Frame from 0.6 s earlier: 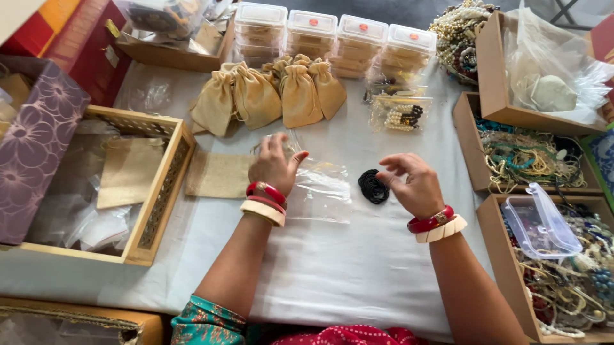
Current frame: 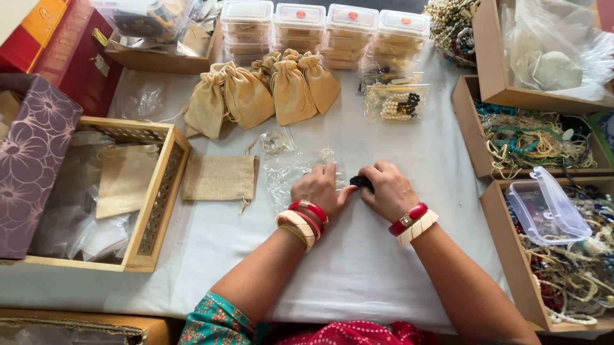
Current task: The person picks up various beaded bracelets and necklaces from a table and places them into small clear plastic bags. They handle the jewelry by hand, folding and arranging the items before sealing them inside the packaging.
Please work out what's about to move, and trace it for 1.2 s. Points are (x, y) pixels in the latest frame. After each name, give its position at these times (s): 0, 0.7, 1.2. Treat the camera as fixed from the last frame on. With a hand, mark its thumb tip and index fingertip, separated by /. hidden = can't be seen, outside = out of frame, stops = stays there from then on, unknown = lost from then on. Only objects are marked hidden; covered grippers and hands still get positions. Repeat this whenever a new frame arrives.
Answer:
coiled black bead necklace: (362, 183) (367, 171) (362, 176)
small empty clear plastic bag: (299, 177) (313, 177) (320, 172)
left hand: (353, 189)/(330, 173) (339, 176)/(340, 173) (343, 175)/(346, 170)
right hand: (364, 189)/(362, 175) (371, 166)/(362, 162) (360, 172)/(358, 160)

